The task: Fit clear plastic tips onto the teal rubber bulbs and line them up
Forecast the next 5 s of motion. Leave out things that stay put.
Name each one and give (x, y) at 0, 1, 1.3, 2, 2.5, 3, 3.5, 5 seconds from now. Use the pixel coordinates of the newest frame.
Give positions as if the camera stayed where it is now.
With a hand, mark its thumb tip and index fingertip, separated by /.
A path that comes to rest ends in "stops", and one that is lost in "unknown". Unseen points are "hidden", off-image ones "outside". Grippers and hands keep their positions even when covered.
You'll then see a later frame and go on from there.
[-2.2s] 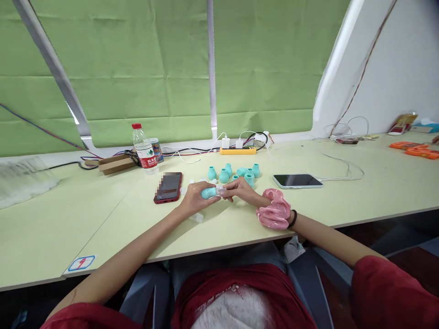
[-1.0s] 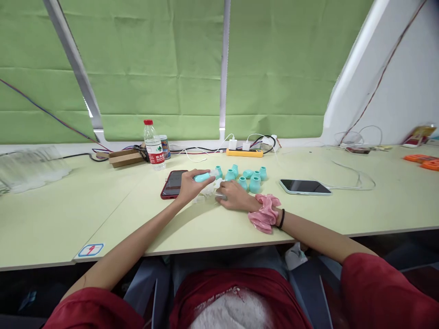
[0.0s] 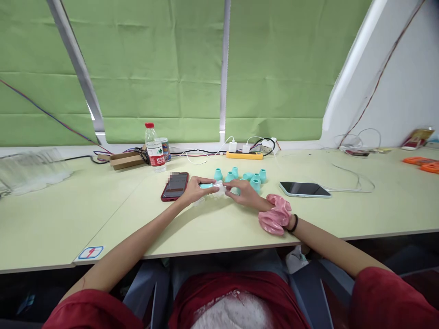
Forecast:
teal rubber bulb: (205, 186) (208, 191) (208, 191) (208, 191) (210, 192) (212, 195) (214, 197) (215, 197)
clear plastic tip: (215, 186) (220, 191) (220, 192) (220, 191) (222, 191) (224, 191) stops
left hand: (218, 189)/(217, 184) (221, 195)/(221, 191) (222, 196)/(222, 192) (222, 195)/(222, 191) (225, 196)/(223, 189) (225, 195)/(223, 188) (224, 195)/(224, 187) (227, 196)/(228, 186)
right hand: (227, 192)/(221, 187) (234, 194)/(230, 190) (232, 197)/(228, 190) (232, 196)/(227, 188) (233, 191)/(230, 191) (232, 189)/(229, 192) (234, 189)/(228, 187) (234, 181)/(233, 188)

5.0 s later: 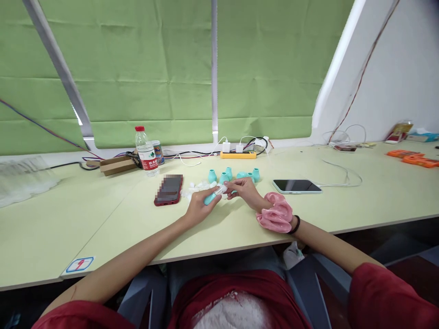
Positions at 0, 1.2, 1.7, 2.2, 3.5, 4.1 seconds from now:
teal rubber bulb: (209, 199) (265, 173) stops
clear plastic tip: (219, 191) (267, 162) stops
left hand: (220, 198)/(221, 188) (209, 199)/(211, 188) (204, 197)/(211, 190) (204, 197)/(209, 190) (208, 195)/(209, 193) (209, 193)/(208, 190)
right hand: (226, 183)/(226, 189) (267, 156)/(271, 159) (249, 161)/(247, 159) (213, 199)/(211, 195) (215, 197)/(217, 199) (212, 197)/(214, 196)

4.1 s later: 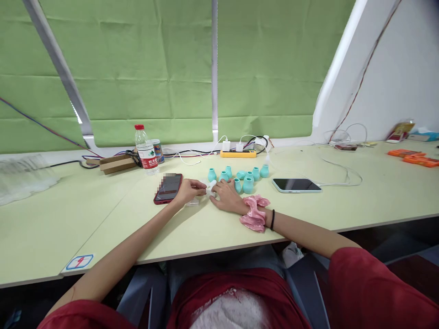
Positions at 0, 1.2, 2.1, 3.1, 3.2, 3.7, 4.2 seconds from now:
left hand: (208, 192)/(207, 189) (207, 192)/(208, 191) (206, 190)/(209, 190) (210, 191)/(211, 185) (211, 191)/(212, 186) (209, 185)/(211, 181) (209, 186)/(209, 187)
right hand: (211, 196)/(213, 194) (211, 197)/(209, 192) (211, 196)/(209, 191) (212, 187)/(208, 186) (212, 187)/(208, 186) (211, 190)/(209, 185) (216, 186)/(215, 178)

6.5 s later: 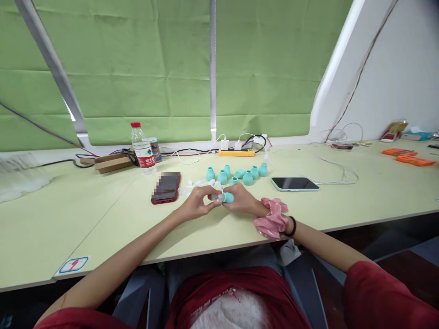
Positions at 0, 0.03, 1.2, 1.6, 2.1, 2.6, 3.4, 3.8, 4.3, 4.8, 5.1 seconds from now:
teal rubber bulb: (228, 197) (228, 197) (234, 186) (231, 189) (229, 193) (229, 194) (229, 208) (228, 197) stops
clear plastic tip: (219, 197) (219, 197) (223, 181) (222, 184) (221, 189) (220, 192) (221, 209) (220, 195) stops
left hand: (221, 204)/(223, 197) (221, 204)/(223, 197) (217, 199)/(218, 196) (207, 192)/(213, 186) (207, 187)/(212, 184) (214, 201)/(215, 201) (209, 187)/(214, 183) (215, 196)/(217, 185) (215, 193)/(215, 188) stops
right hand: (224, 202)/(224, 203) (224, 202)/(224, 203) (224, 188)/(227, 191) (222, 189)/(226, 193) (222, 195)/(222, 193) (223, 197)/(223, 194) (225, 211)/(223, 211) (220, 200)/(221, 197) stops

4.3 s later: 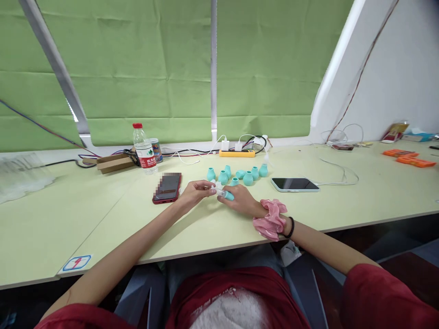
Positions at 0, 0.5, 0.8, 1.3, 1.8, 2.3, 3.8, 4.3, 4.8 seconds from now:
teal rubber bulb: (228, 196) (229, 195) (229, 196) (229, 196) (235, 207) (236, 193) (263, 184) stops
clear plastic tip: (221, 192) (221, 192) (221, 192) (221, 194) (222, 196) (227, 181) (266, 172) stops
left hand: (215, 193)/(216, 188) (213, 190)/(214, 187) (214, 190)/(215, 188) (216, 192)/(217, 191) (216, 192)/(219, 191) (217, 188)/(222, 190) (194, 199)/(203, 199) (206, 200)/(211, 201) (208, 200)/(211, 197)
right hand: (219, 198)/(222, 196) (221, 197)/(223, 194) (220, 198)/(223, 196) (218, 199)/(224, 204) (219, 200)/(222, 206) (228, 183)/(227, 191) (206, 197)/(203, 197) (215, 195)/(212, 197) (216, 196)/(212, 197)

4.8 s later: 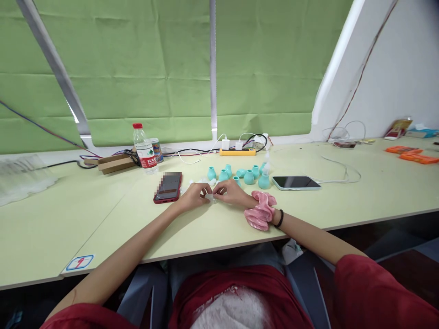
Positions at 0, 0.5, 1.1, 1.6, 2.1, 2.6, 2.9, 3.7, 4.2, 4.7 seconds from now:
left hand: (208, 200)/(212, 196) (210, 201)/(212, 196) (209, 200)/(213, 193) (210, 196)/(215, 194) (211, 190)/(213, 187) (211, 189)/(210, 187) (210, 189)/(211, 185) (210, 186)/(209, 185) (211, 186)/(218, 183) (211, 186)/(215, 181)
right hand: (216, 195)/(212, 196) (217, 196)/(213, 198) (215, 198)/(213, 199) (216, 198)/(212, 194) (214, 194)/(212, 189) (213, 194)/(212, 189) (212, 194)/(212, 188) (212, 194)/(215, 190) (226, 176)/(227, 171) (232, 185)/(233, 177)

